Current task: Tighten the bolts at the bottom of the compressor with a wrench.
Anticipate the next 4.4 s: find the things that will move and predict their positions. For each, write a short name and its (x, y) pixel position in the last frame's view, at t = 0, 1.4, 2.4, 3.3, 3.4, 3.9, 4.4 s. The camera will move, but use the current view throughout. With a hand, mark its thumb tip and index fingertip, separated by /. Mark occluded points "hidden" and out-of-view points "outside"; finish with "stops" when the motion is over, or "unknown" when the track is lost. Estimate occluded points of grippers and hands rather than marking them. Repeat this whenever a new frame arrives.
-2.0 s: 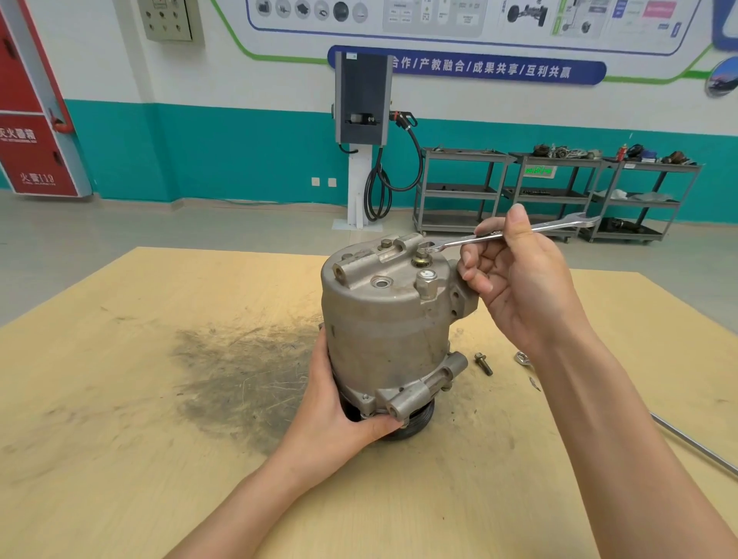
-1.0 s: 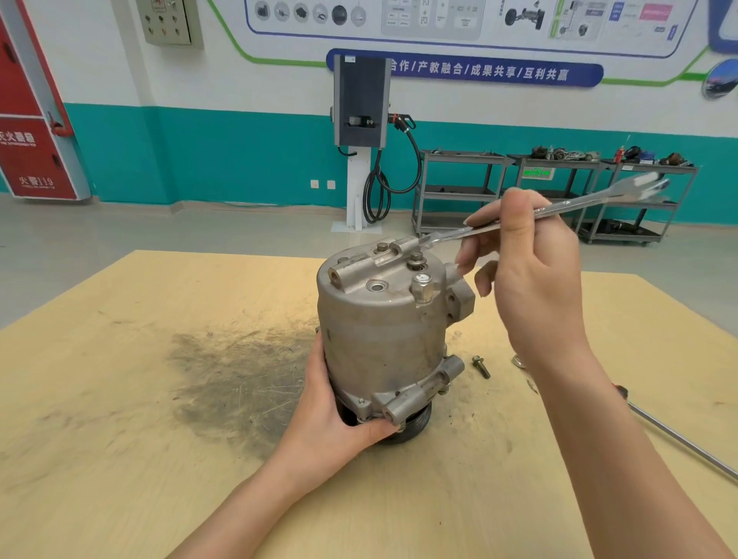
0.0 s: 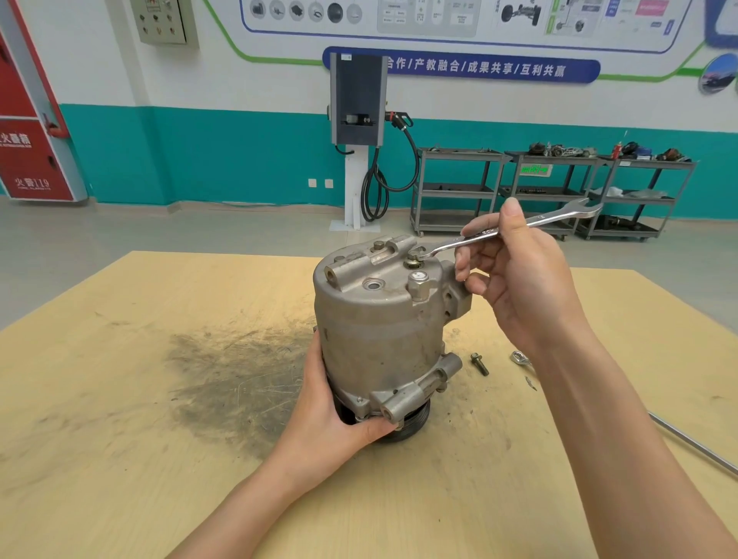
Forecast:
silver combination wrench: (504, 229) (511, 227) (487, 238) (485, 243) (511, 232) stops
right hand: (509, 202)/(464, 234) (469, 203)/(450, 238) (430, 221)/(437, 238) (438, 218)/(443, 242) (456, 206)/(450, 232) (508, 195)/(467, 232) (450, 210)/(448, 229)

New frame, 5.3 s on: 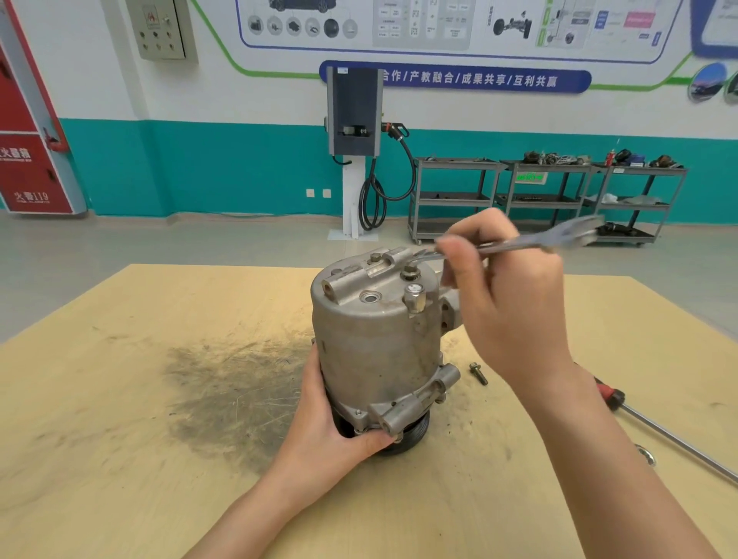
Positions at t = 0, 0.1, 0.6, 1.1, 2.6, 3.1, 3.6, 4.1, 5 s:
silver combination wrench: (498, 246) (526, 230) (506, 237) (535, 218) (492, 249) (507, 235) (473, 258) (509, 234) (463, 275)
right hand: (447, 225)/(441, 246) (488, 206)/(463, 238) (494, 209)/(458, 245) (508, 190)/(471, 227) (442, 232)/(438, 255) (501, 207)/(464, 241) (421, 240)/(431, 258) (508, 205)/(463, 241) (407, 252)/(426, 266)

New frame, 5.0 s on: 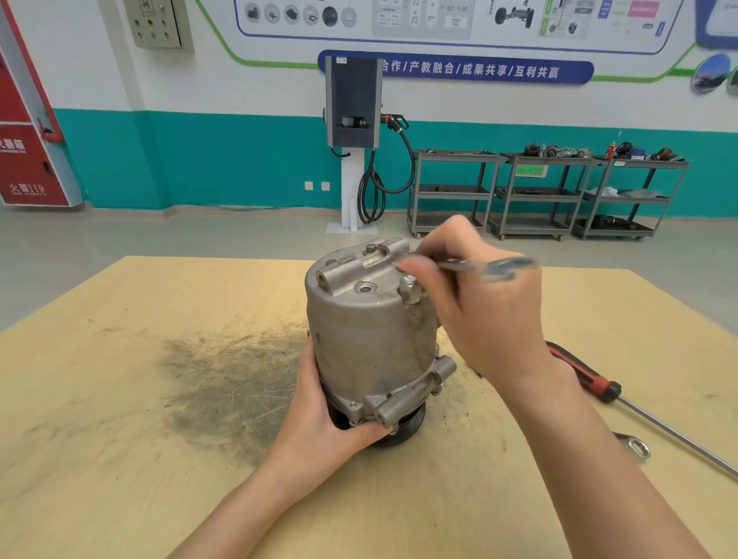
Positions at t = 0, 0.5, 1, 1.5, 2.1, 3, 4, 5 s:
silver combination wrench: (459, 265) (506, 227) (504, 226) (533, 213) (477, 248) (470, 252) (483, 251) (497, 227)
right hand: (402, 242)/(421, 256) (504, 197)/(467, 232) (487, 194)/(455, 233) (509, 186)/(473, 223) (428, 224)/(430, 248) (419, 232)/(431, 252) (432, 223)/(433, 251) (439, 210)/(438, 235)

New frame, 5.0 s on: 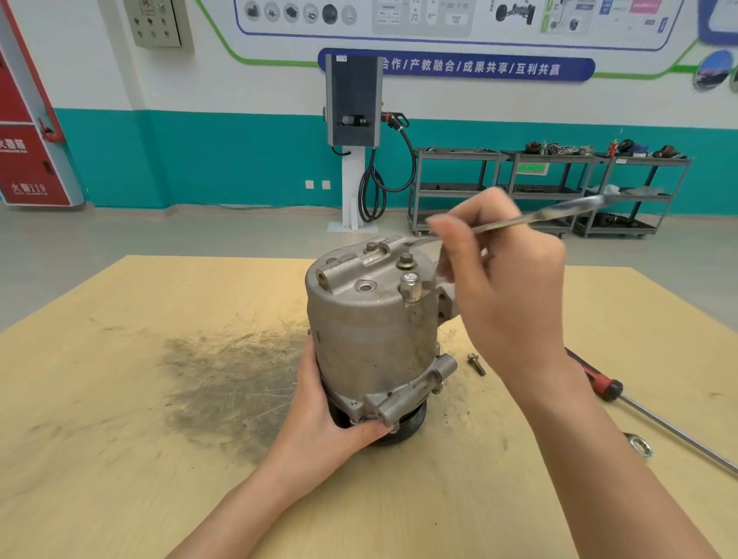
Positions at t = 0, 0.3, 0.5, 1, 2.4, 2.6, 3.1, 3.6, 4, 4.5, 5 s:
silver combination wrench: (497, 225) (505, 218) (502, 224) (530, 212) (490, 241) (462, 260) (501, 227) (491, 237) (497, 228) (500, 231) (503, 223)
right hand: (439, 208)/(438, 233) (494, 192)/(458, 231) (489, 198)/(457, 234) (499, 182)/(466, 223) (435, 224)/(432, 247) (413, 232)/(418, 248) (489, 196)/(460, 232) (434, 218)/(428, 240) (494, 197)/(461, 233) (447, 212)/(438, 238) (505, 194)/(463, 230)

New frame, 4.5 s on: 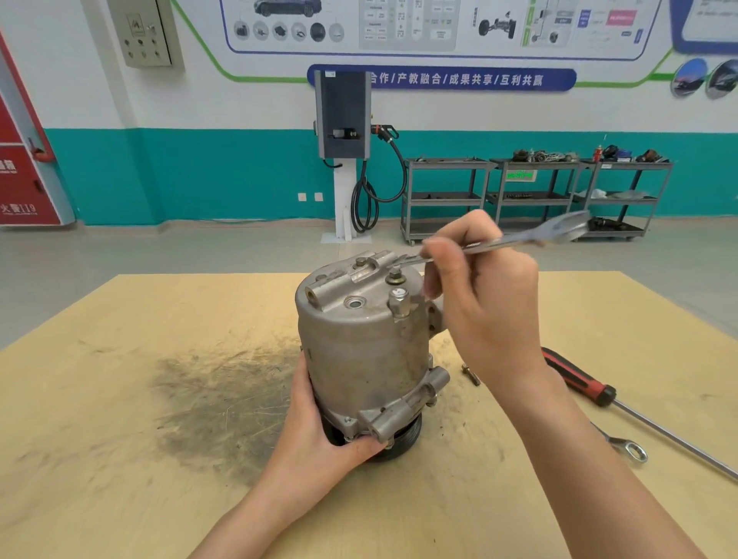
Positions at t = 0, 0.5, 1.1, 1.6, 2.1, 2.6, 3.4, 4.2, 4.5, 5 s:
silver combination wrench: (484, 246) (489, 236) (487, 239) (471, 254) (485, 239) (488, 238) (461, 254) (492, 239) (472, 268) (481, 242)
right hand: (432, 229)/(426, 253) (489, 208)/(450, 244) (480, 211)/(446, 247) (414, 236)/(418, 255) (489, 208)/(448, 244) (488, 209)/(444, 244) (410, 236)/(417, 258) (474, 210)/(441, 251) (429, 240)/(423, 262) (484, 211)/(444, 248)

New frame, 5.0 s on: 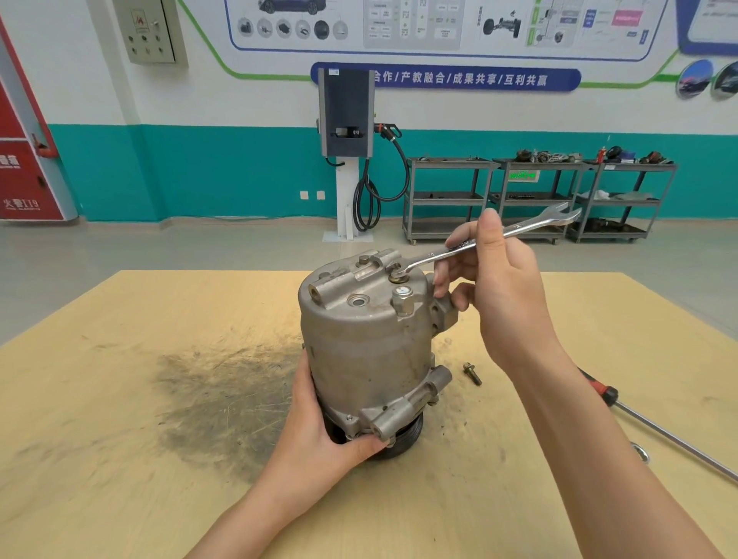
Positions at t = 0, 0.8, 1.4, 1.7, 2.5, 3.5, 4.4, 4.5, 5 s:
silver combination wrench: (485, 241) (482, 244) (483, 246) (484, 245) (474, 243) (486, 245) (488, 242) (499, 232) (488, 242)
right hand: (489, 209)/(447, 247) (488, 212)/(451, 245) (492, 214)/(455, 245) (490, 211)/(450, 246) (423, 232)/(420, 257) (442, 224)/(431, 253) (455, 222)/(437, 251) (474, 207)/(444, 244) (486, 213)/(448, 250)

